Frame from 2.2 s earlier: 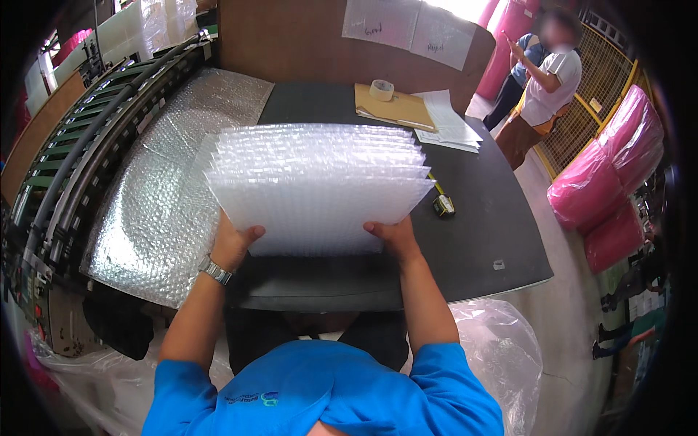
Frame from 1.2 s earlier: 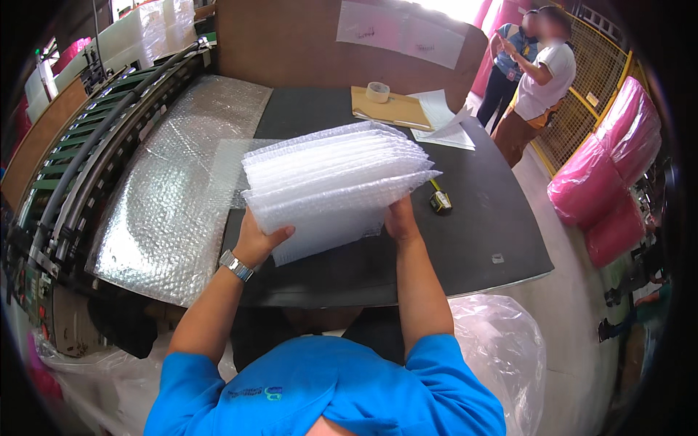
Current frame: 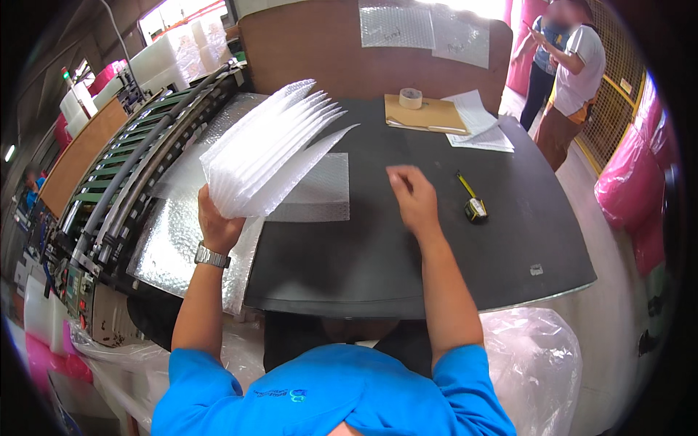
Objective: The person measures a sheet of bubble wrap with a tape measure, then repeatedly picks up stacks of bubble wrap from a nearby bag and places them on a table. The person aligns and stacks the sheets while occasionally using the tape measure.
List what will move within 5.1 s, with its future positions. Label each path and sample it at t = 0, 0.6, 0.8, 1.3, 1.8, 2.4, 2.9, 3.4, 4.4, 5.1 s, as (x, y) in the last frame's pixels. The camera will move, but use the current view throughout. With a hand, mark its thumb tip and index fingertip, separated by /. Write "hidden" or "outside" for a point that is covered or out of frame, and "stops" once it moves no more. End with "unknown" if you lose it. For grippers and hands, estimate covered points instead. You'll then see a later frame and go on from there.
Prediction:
stack of bubble wrap sheets: (267, 150) (281, 170) (281, 172) (299, 184) (241, 161) (251, 155) (335, 188) (581, 379) (516, 414) (527, 401)
single bubble wrap sheet: hidden hidden hidden (353, 90) (390, 210) (366, 228) (374, 235) (383, 243) stops
left hand: (248, 205)/(216, 181) (258, 222)/(223, 194) (260, 226)/(224, 196) (270, 213)/(239, 189) (204, 197)/(225, 186) (211, 194)/(234, 183) (291, 226)/(299, 218) (343, 278)/(348, 252) (336, 299)/(335, 257) (334, 286)/(340, 249)
right hand: (392, 179)/(390, 173) (334, 159)/(333, 139) (332, 165)/(334, 140) (468, 77)/(474, 73) (437, 213)/(432, 206) (410, 241)/(412, 227) (393, 224)/(400, 194) outside/(557, 429) (490, 391)/(504, 386) (487, 387)/(497, 381)

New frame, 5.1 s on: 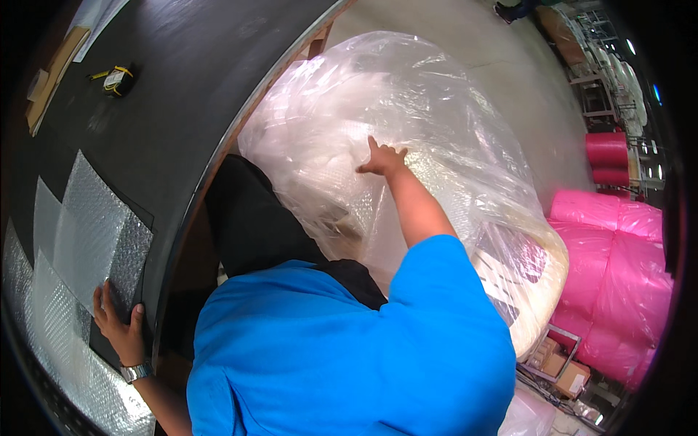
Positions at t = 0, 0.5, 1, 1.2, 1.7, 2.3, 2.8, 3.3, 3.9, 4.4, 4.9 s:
single bubble wrap sheet: (104, 234) (104, 234) (104, 234) (105, 249) (136, 263) outside (283, 431) hidden hidden hidden hidden
stack of bubble wrap sheets: (55, 294) (55, 294) (55, 294) (55, 294) (55, 294) (55, 294) (55, 294) (55, 294) (69, 255) (93, 246) (77, 243)
large clear plastic bag: (398, 158) (393, 157) (407, 128) (381, 142) (338, 86) stops
left hand: (138, 305)/(103, 283) (137, 306)/(103, 283) (139, 306)/(114, 290) (137, 303)/(131, 304) (133, 330)/(108, 324) outside outside outside (58, 277)/(50, 289) (62, 291)/(56, 288) (41, 313)/(48, 269)
right hand: (370, 161)/(374, 145) (490, 71)/(489, 55) (544, 56)/(554, 39) (520, 70)/(526, 49) (155, 230)/(134, 190) (80, 371)/(46, 345) (81, 284)/(67, 269) (49, 149)/(62, 118) (52, 212)/(56, 160) (69, 185)/(75, 134) (66, 187)/(61, 127)

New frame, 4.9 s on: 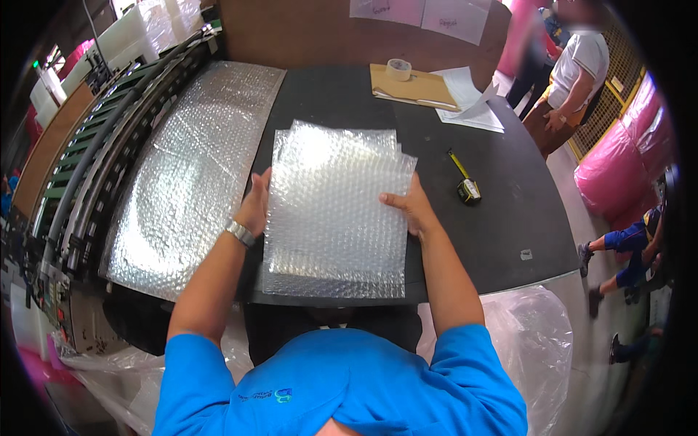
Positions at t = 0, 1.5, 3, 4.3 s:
stack of bubble wrap sheets: (336, 213) (334, 182) (181, 107) (252, 153)
left hand: (253, 173)/(279, 167) (288, 222)/(270, 182) (175, 172)/(150, 166) (212, 208)/(192, 192)
right hand: (383, 194)/(406, 157) (408, 185)/(440, 133) (366, 205)/(369, 188) (315, 147)/(302, 130)

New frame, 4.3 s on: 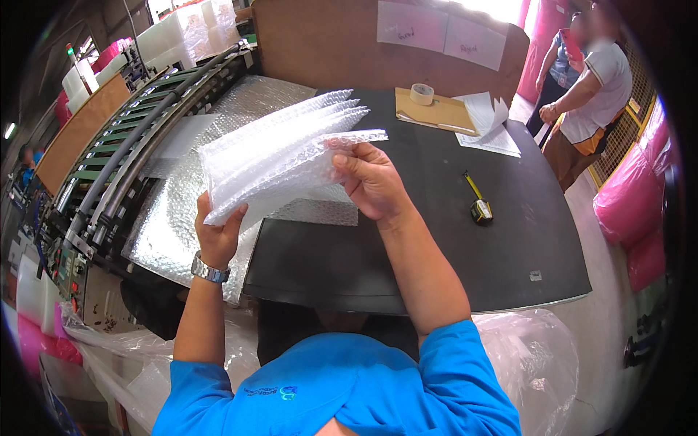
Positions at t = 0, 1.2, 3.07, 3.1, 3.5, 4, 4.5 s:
stack of bubble wrap sheets: (284, 158) (257, 144) (495, 391) (495, 391) (495, 391) hidden hidden
stack of bubble wrap sheets: (322, 209) (322, 209) (322, 209) (322, 209) (322, 209) (322, 209) (311, 174)
large clear plastic bag: (529, 365) (529, 365) (496, 379) (498, 381) (516, 381) (543, 357) (543, 357)
left hand: (242, 205)/(224, 189) (214, 184)/(234, 176) (283, 218)/(277, 199) (282, 217)/(276, 199) (282, 210)/(277, 193) (239, 185)/(235, 175) (281, 186)/(266, 172)
right hand: (339, 158)/(328, 143) (356, 210)/(356, 200) (534, 375)/(535, 376) (546, 374)/(548, 374) (619, 381)/(621, 375) (490, 243)/(489, 229) (341, 162)/(371, 154)

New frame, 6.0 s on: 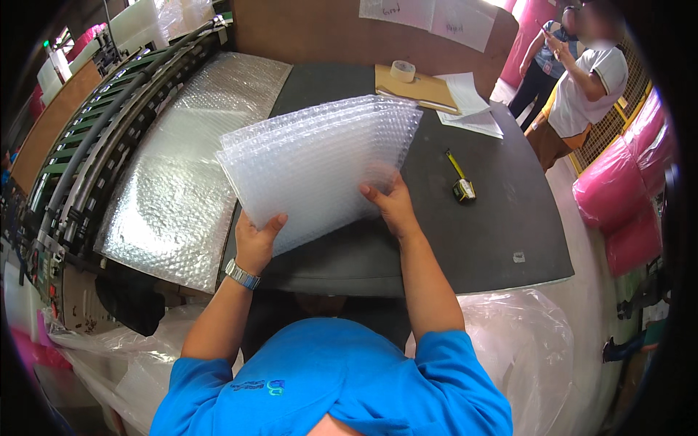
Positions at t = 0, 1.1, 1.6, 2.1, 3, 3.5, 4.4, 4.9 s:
stack of bubble wrap sheets: (318, 169) (291, 170) (278, 137) (281, 152) (278, 146) (273, 146) (250, 128) (413, 182)
left hand: (284, 214)/(269, 196) (271, 213)/(255, 192) (255, 203)/(237, 195) (256, 208)/(239, 197) (253, 205)/(236, 193) (247, 200)/(232, 182) (215, 168)/(238, 158) (288, 213)/(289, 200)
right hand: (362, 191)/(372, 165) (311, 93)/(314, 94) (408, 77)/(402, 94) (333, 107)/(332, 101) (344, 114)/(335, 110) (342, 116)/(333, 102) (344, 184)/(331, 177) (479, 238)/(466, 222)

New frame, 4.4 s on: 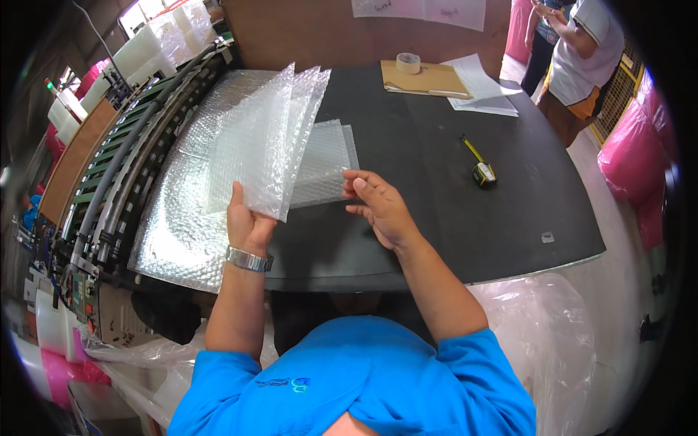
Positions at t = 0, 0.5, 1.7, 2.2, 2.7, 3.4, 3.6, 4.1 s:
stack of bubble wrap sheets: (267, 140) (429, 171) (483, 378) (506, 394) (506, 394) hidden hidden hidden
stack of bubble wrap sheets: (325, 161) (325, 161) (325, 161) (325, 161) (325, 161) (320, 167) (295, 171) (305, 176)
large clear plastic bag: (534, 338) (534, 338) (534, 338) (555, 328) (574, 343) (513, 317) (490, 309) (490, 309)
left hand: (235, 181)/(256, 169) (308, 216)/(309, 203) (256, 169)/(241, 155) (253, 170)/(242, 157) (258, 170)/(250, 159) (248, 173)/(239, 163) (256, 182)/(244, 168) (295, 222)/(285, 210)
right hand: (357, 181)/(345, 176) (502, 221)/(487, 206) (526, 369)/(551, 362) unknown

